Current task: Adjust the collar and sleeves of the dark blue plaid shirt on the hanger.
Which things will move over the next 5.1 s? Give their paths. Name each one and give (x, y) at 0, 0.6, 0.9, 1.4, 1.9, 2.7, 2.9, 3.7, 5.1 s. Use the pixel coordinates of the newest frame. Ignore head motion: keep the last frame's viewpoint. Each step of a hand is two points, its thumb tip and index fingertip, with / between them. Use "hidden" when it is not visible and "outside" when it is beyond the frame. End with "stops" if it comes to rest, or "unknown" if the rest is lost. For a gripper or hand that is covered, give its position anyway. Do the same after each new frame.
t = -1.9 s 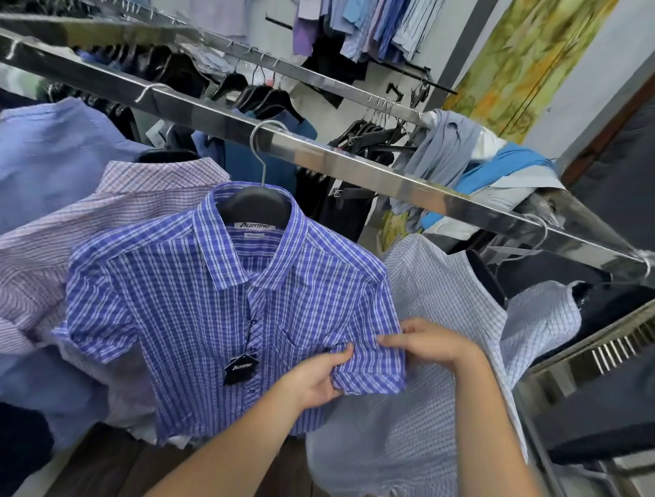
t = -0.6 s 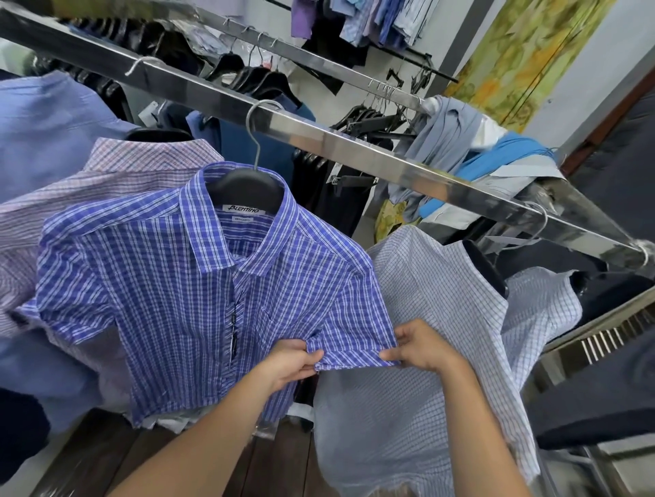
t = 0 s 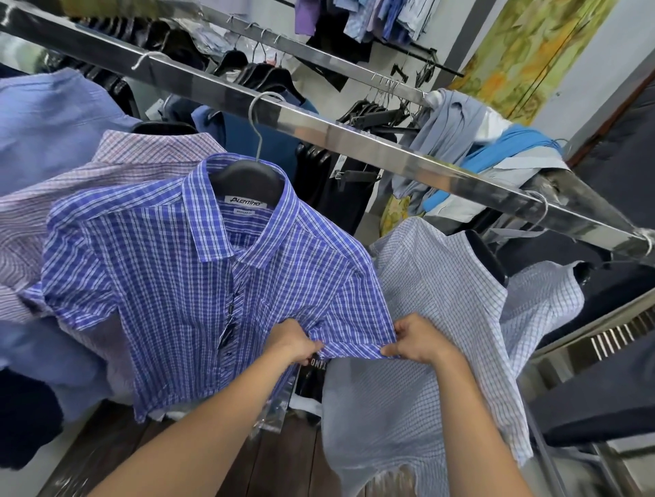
dark blue plaid shirt on hanger: (227, 297) (216, 284) (210, 279) (211, 282) (248, 302) (259, 278) (255, 282) (223, 291) (161, 308)
left hand: (322, 344)/(306, 353) (364, 252)/(368, 245) (366, 259)/(360, 263) (368, 253)/(365, 245) (323, 234)/(320, 217) (96, 301)/(80, 288) (90, 326)/(74, 312) outside/(7, 364) outside
right hand: (382, 358)/(380, 346) (383, 355)/(379, 339) (389, 348)/(383, 336) (391, 337)/(390, 326) (336, 270)/(333, 259) (98, 284)/(83, 265) (84, 307)/(62, 290) (32, 346)/outside (24, 252)/(35, 248)

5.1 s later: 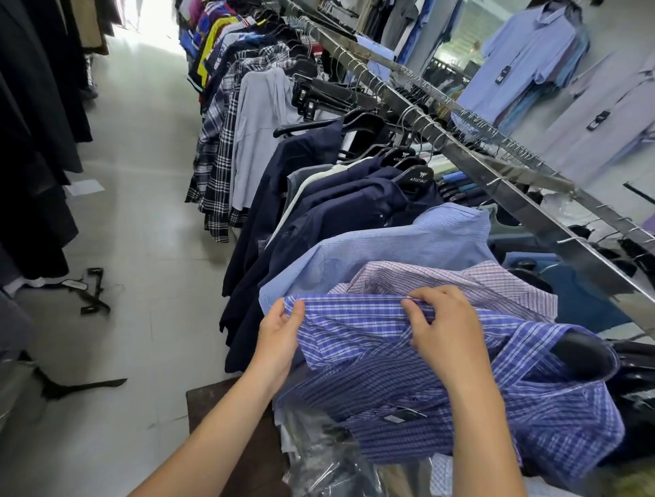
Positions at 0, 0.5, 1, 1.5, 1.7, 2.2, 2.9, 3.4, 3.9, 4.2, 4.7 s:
dark blue plaid shirt on hanger: (435, 395) (438, 397) (435, 405) (433, 397) (440, 406) (468, 490) outside outside outside outside outside
left hand: (301, 301)/(310, 306) (292, 298)/(309, 314) (305, 302)/(322, 305) (303, 299)/(322, 312) (302, 301)/(321, 305) (278, 343)/(293, 358) (284, 337)/(291, 356) (292, 335)/(299, 343) (512, 360)/(500, 360) (577, 373)/(551, 391) (566, 342)/(545, 369)
right hand: (405, 299)/(404, 298) (415, 294)/(407, 311) (413, 291)/(401, 305) (409, 288)/(406, 308) (409, 284)/(415, 305) (411, 308)/(424, 331) (412, 312)/(422, 337) (452, 333)/(438, 327) (638, 391)/(636, 370) (613, 377)/(594, 354) (619, 380)/(598, 373)

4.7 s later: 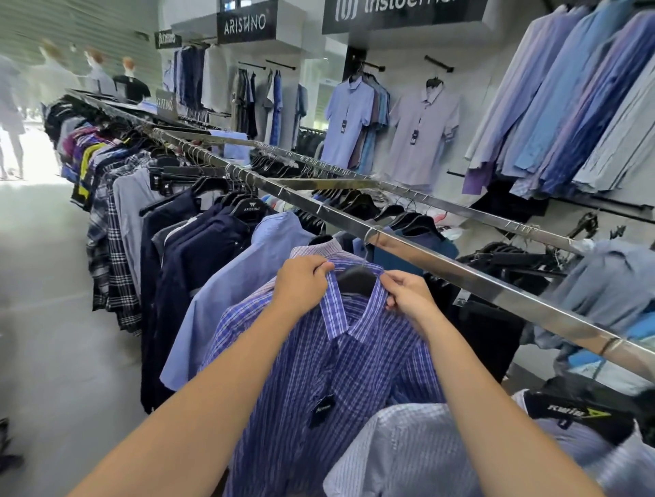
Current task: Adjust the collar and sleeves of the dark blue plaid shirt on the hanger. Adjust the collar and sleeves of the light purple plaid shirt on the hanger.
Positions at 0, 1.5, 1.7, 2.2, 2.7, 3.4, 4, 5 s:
dark blue plaid shirt on hanger: (333, 374) (328, 365) (322, 359) (357, 375) (364, 425) (370, 371) stops
light purple plaid shirt on hanger: (307, 253) (307, 253) (304, 266) (288, 325) (294, 340) (284, 326) (288, 337) (281, 331)
left hand: (325, 262)/(316, 282) (307, 269)/(304, 279) (293, 265)/(291, 258) (287, 281)/(291, 257) (295, 283)/(304, 254) (265, 324)/(272, 325) (284, 324)/(291, 330) (244, 392)/(243, 384)
right hand: (381, 276)/(374, 279) (328, 279)/(334, 289) (306, 275)/(313, 277) (349, 285)/(364, 296) (355, 311)/(362, 320) (244, 334)/(262, 353) (302, 341)/(297, 363) (257, 384)/(264, 379)

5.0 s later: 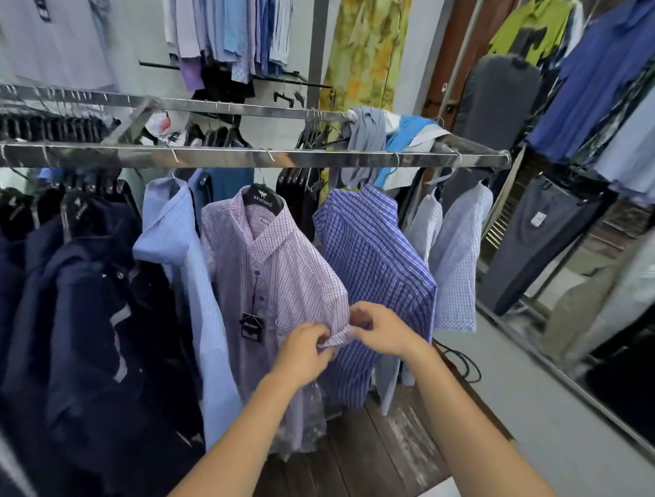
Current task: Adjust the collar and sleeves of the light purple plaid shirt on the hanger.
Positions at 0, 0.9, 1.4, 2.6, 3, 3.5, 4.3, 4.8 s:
light purple plaid shirt on hanger: (276, 302) (287, 309) (274, 315) (265, 319) (269, 317) (271, 310) (274, 305) (271, 303)
left hand: (335, 350)/(331, 346) (336, 375)/(334, 370) (320, 350)/(318, 348) (296, 403)/(300, 392) (298, 403)/(297, 403) (313, 402)/(320, 388) (296, 376)/(299, 372) (310, 386)/(309, 378)
right hand: (348, 330)/(345, 324) (373, 354)/(380, 350) (349, 381)/(352, 361) (357, 378)/(377, 381) (360, 388)/(365, 380) (359, 397)/(365, 393) (360, 397)/(351, 384) (346, 379)/(348, 377)

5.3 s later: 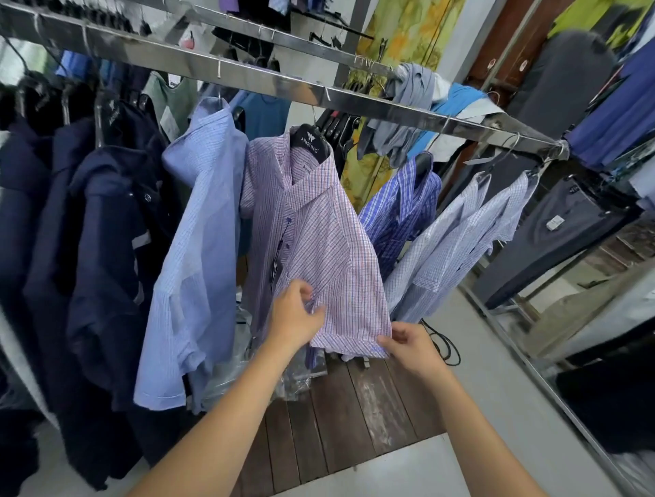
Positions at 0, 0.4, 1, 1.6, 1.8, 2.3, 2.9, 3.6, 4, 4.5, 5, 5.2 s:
light purple plaid shirt on hanger: (302, 256) (300, 282) (312, 290) (313, 296) (316, 294) (353, 283) (375, 269) (394, 268) (376, 268) (351, 261) (357, 264) (361, 267)
left hand: (325, 305)/(313, 292) (373, 241)/(387, 233) (403, 254)/(401, 244) (399, 252)/(398, 239) (406, 253)/(402, 235) (440, 238)/(436, 220) (343, 167)/(327, 167) (350, 186)/(352, 185) (348, 196)/(351, 192) (350, 197)/(358, 193) (356, 173)/(341, 193) (349, 194)/(347, 201)
right hand: (378, 338)/(372, 336) (402, 347)/(384, 331) (385, 274)/(402, 291) (422, 338)/(429, 342) (419, 338)/(416, 332) (418, 240)/(421, 228) (449, 224)/(446, 223) (418, 206)/(409, 193) (372, 199)/(368, 184) (354, 198)/(357, 198) (356, 199)/(362, 209) (356, 200)/(363, 208)

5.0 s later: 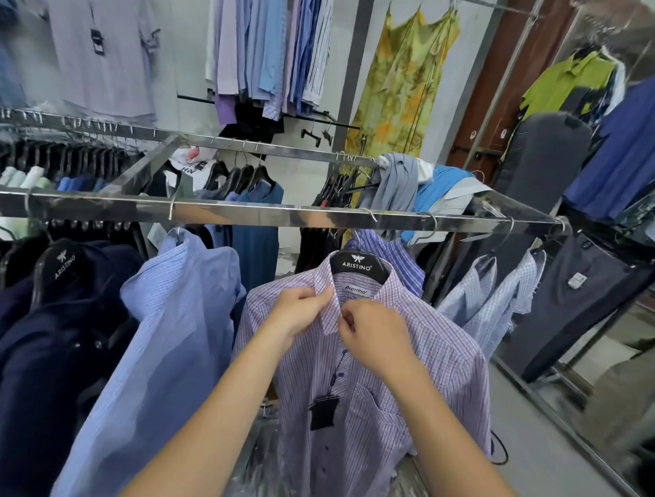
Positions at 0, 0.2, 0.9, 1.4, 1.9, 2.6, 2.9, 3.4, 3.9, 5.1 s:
light purple plaid shirt on hanger: (348, 395) (354, 396) (351, 394) (360, 382) (359, 370) (355, 366) (358, 364) (357, 366) (351, 363) (358, 382)
left hand: (337, 284)/(325, 301) (333, 304)/(333, 310) (324, 299)/(314, 295) (333, 271)/(328, 258) (327, 256)/(330, 258) (344, 246)/(343, 248) (349, 237)/(348, 240) (340, 250)/(342, 249) (343, 301)/(345, 292) (297, 306)/(302, 286)
right hand: (340, 314)/(348, 324) (339, 315)/(349, 322) (340, 321)/(342, 317) (373, 305)/(362, 288) (381, 302)/(389, 301) (400, 257)/(399, 267) (404, 245)/(400, 258) (396, 260)/(389, 257) (374, 306)/(373, 295) (369, 322)/(370, 324)

